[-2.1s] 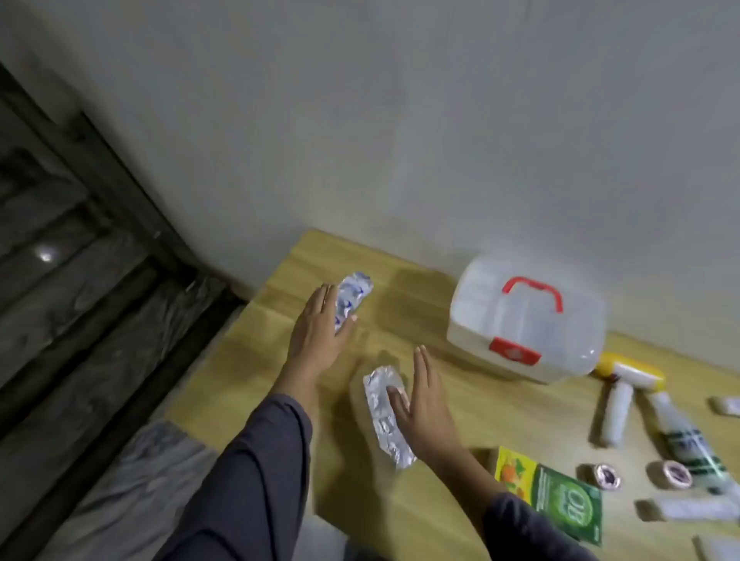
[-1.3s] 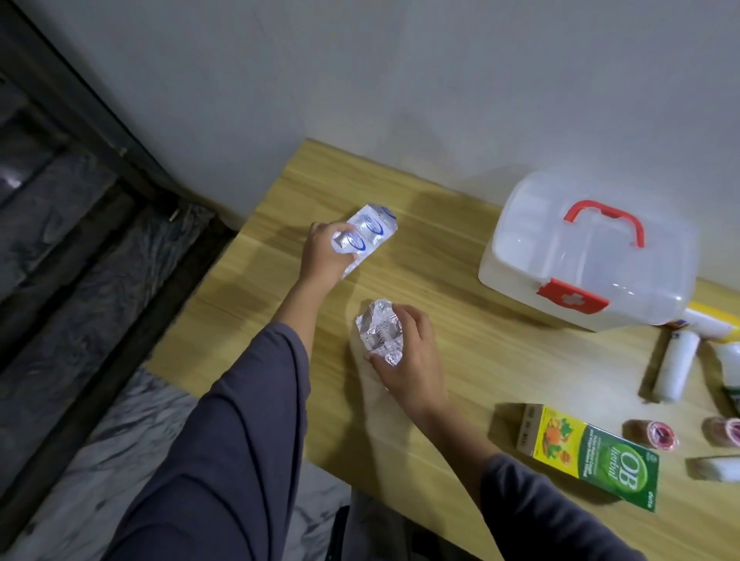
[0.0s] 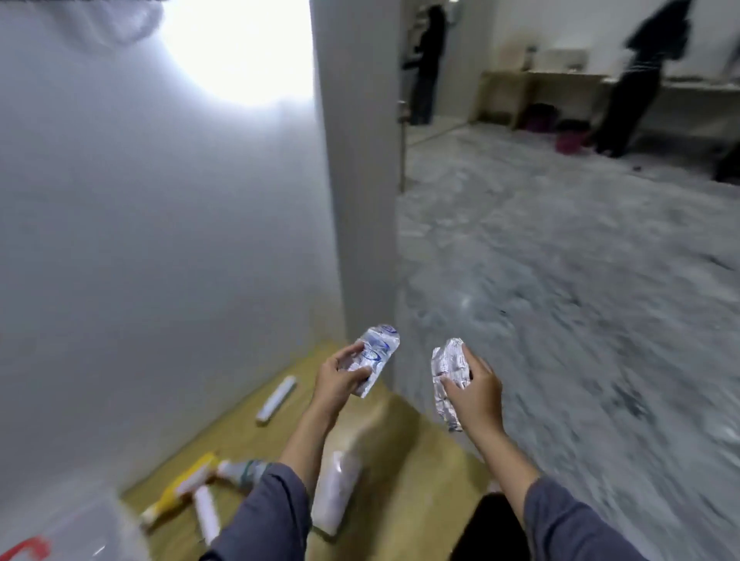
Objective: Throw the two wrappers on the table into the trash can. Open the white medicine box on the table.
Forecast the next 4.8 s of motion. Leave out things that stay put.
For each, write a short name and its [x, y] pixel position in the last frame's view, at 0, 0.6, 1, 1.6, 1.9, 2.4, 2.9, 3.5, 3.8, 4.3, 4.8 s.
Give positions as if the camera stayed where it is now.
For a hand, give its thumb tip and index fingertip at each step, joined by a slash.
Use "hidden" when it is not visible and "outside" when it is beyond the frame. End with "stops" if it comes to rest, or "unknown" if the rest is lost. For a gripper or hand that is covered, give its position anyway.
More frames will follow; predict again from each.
blue-printed foil wrapper: [373, 356] [557, 517] outside outside outside hidden hidden hidden hidden hidden hidden
crumpled silver foil wrapper: [450, 382] [614, 552] outside hidden hidden hidden hidden hidden hidden hidden hidden
white medicine box with clear lid and red handle: [67, 538] [67, 538] [67, 538] [67, 538] [67, 538] [67, 538] [67, 538] [67, 538] [67, 538] outside outside
left hand: [367, 379]/[364, 352] [560, 515]/[561, 491] [509, 559]/[507, 536] [528, 530]/[517, 501] [551, 505]/[542, 463] [411, 490]/[401, 433] outside outside outside outside outside
right hand: [444, 380]/[460, 347] [619, 556]/[638, 531] outside [558, 540]/[569, 534] [586, 534]/[599, 510] [486, 490]/[496, 443] outside/[153, 516] outside outside outside outside

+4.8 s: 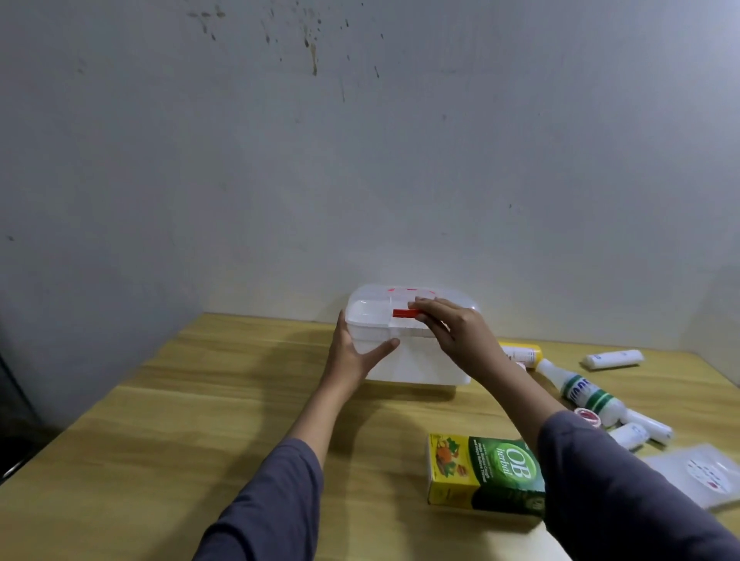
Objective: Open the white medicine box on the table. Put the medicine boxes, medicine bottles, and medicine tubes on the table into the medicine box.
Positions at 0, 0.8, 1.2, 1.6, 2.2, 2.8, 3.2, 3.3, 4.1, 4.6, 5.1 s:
white medicine box with clear lid and red handle: [412, 338] [414, 330] [415, 332] [408, 341] [423, 360] [403, 338] stops
green and yellow medicine carton: [488, 474] [488, 474] [488, 474] [488, 474] [488, 474] [485, 473] [480, 344] [468, 334] [430, 338] [417, 338] [416, 350]
left hand: [396, 342]/[359, 305] [393, 348]/[365, 313] [396, 351]/[354, 313] [385, 366]/[340, 320] [398, 381]/[357, 338] [382, 357]/[341, 326] [395, 357]/[353, 325] [397, 358]/[360, 325] [397, 357]/[367, 317] stops
right hand: [418, 318]/[412, 306] [422, 230]/[421, 220] [472, 241]/[474, 230] [463, 274]/[464, 263] [496, 329]/[500, 309] [467, 495]/[461, 417] [465, 353]/[470, 301] [451, 343]/[456, 296] [413, 352]/[411, 306] [407, 354]/[417, 319] [416, 357]/[414, 337]

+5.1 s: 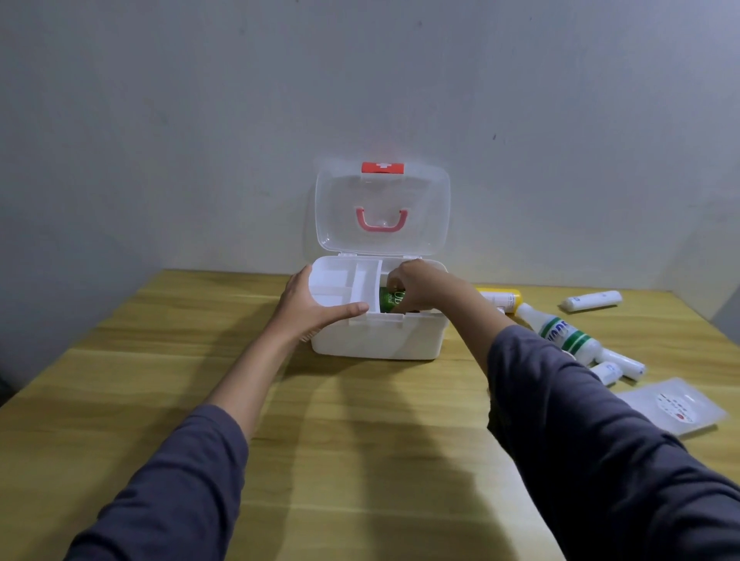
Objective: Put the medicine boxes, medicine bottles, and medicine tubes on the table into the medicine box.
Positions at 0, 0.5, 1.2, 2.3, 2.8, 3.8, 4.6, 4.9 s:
flat white medicine packet: [671, 408] [671, 408] [671, 408] [659, 412] [679, 426] [421, 292] [393, 294] [394, 296]
left hand: [368, 305]/[335, 267] [366, 307]/[330, 265] [363, 303]/[312, 278] [362, 300]/[304, 275] [362, 299]/[306, 276] [371, 313]/[329, 268] [372, 311]/[338, 265] [371, 311]/[337, 264]
right hand: [392, 307]/[391, 287] [396, 305]/[387, 290] [627, 432]/[626, 379] [607, 407]/[628, 383] [636, 422]/[677, 403] [426, 305]/[422, 276] [400, 307]/[386, 278] [450, 267]/[447, 249]

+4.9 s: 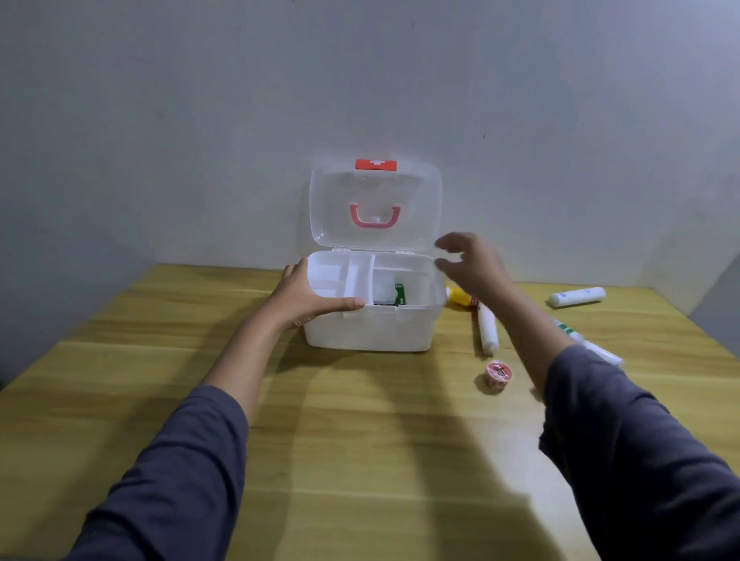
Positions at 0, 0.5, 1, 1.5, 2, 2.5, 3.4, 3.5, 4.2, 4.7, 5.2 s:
white bottle with green stripes: [568, 333] [525, 297] [401, 274] [400, 289] stops
yellow bottle with white cap: [464, 297] [464, 297] [464, 297] [464, 297] [481, 293] [443, 235] [428, 288] stops
long white tube-shaped roll: [577, 297] [577, 297] [577, 297] [577, 297] [577, 297] [577, 297] [577, 297] [577, 297] [577, 297] [577, 297] [561, 295]
long white tube-shaped roll: [576, 374] [576, 374] [576, 374] [576, 374] [576, 374] [576, 374] [576, 374] [576, 374] [580, 346] [556, 292] [547, 290]
right hand: [440, 260]/[437, 243] [517, 292]/[520, 284] [391, 254]/[402, 247] [435, 245]/[431, 237] [463, 296]/[456, 286] [439, 216]/[446, 206] [459, 296]/[456, 278] [496, 310]/[493, 292] [557, 319]/[567, 302] [543, 301]/[559, 279] [552, 300]/[557, 289]

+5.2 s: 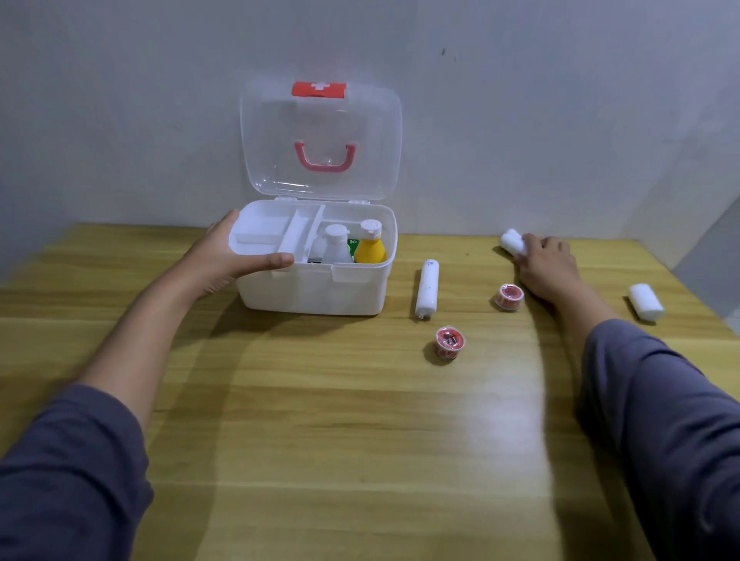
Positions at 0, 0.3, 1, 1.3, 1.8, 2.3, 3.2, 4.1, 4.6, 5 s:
long white tube-shaped roll: [428, 289] [428, 289] [428, 289] [428, 289] [428, 289] [428, 289] [428, 289] [408, 278] [296, 174] [222, 216]
long white tube-shaped roll: [534, 250] [515, 241] [384, 177] [393, 185] [391, 192] hidden hidden hidden hidden hidden
long white tube-shaped roll: [517, 245] [506, 234] [373, 168] [377, 178] [366, 191] hidden hidden hidden hidden hidden
short white tube-shaped roll: [645, 302] [645, 302] [645, 302] [645, 302] [645, 302] [645, 302] [607, 292] hidden hidden hidden
left hand: [293, 259]/[274, 213] [291, 257]/[273, 208] [293, 256]/[270, 211] [292, 256]/[271, 211] [295, 256]/[270, 213] [308, 256]/[282, 211] [290, 259]/[271, 215] [294, 255]/[266, 209] stops
right hand: [524, 256]/[531, 243] [512, 246]/[513, 229] [360, 194]/[383, 181] [363, 201]/[383, 186] [358, 212]/[373, 201] [399, 211]/[400, 206] [599, 283]/[610, 277] [419, 284]/[419, 270] [310, 195]/[312, 170] [241, 228]/[243, 220]

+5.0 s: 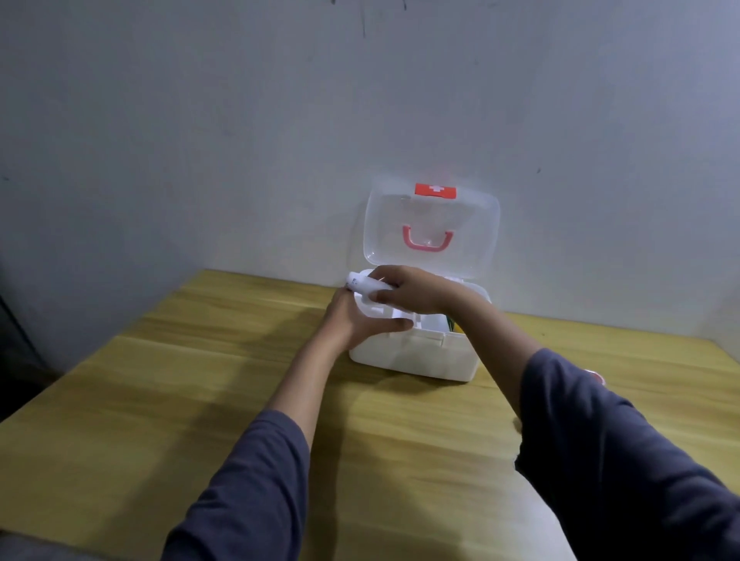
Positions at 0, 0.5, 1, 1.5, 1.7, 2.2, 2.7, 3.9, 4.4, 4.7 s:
long white tube-shaped roll: [372, 286] [400, 279] [404, 301] stops
small red and white tape roll: [543, 420] [543, 420] [543, 420] [543, 420] [543, 420] [543, 420] hidden hidden [390, 284] [384, 283]
small red and white tape roll: [594, 378] [594, 378] [594, 378] [594, 378] [594, 378] [594, 378] [568, 379] [371, 281] stops
left hand: [411, 323]/[390, 293] [410, 321]/[380, 287] [410, 324]/[378, 281] [407, 323]/[380, 281] [408, 324]/[384, 283] [419, 326]/[379, 281] [411, 320]/[369, 276] [410, 328]/[373, 281] [413, 327]/[375, 287] [411, 328]/[376, 287]
right hand: [370, 294]/[366, 286] [388, 278]/[395, 275] [391, 287]/[408, 279] [396, 299]/[409, 283] [401, 290]/[416, 291] [508, 390]/[548, 361] [555, 371]/[576, 366] [364, 289]/[369, 283] [382, 291]/[387, 286] [375, 291]/[379, 282]

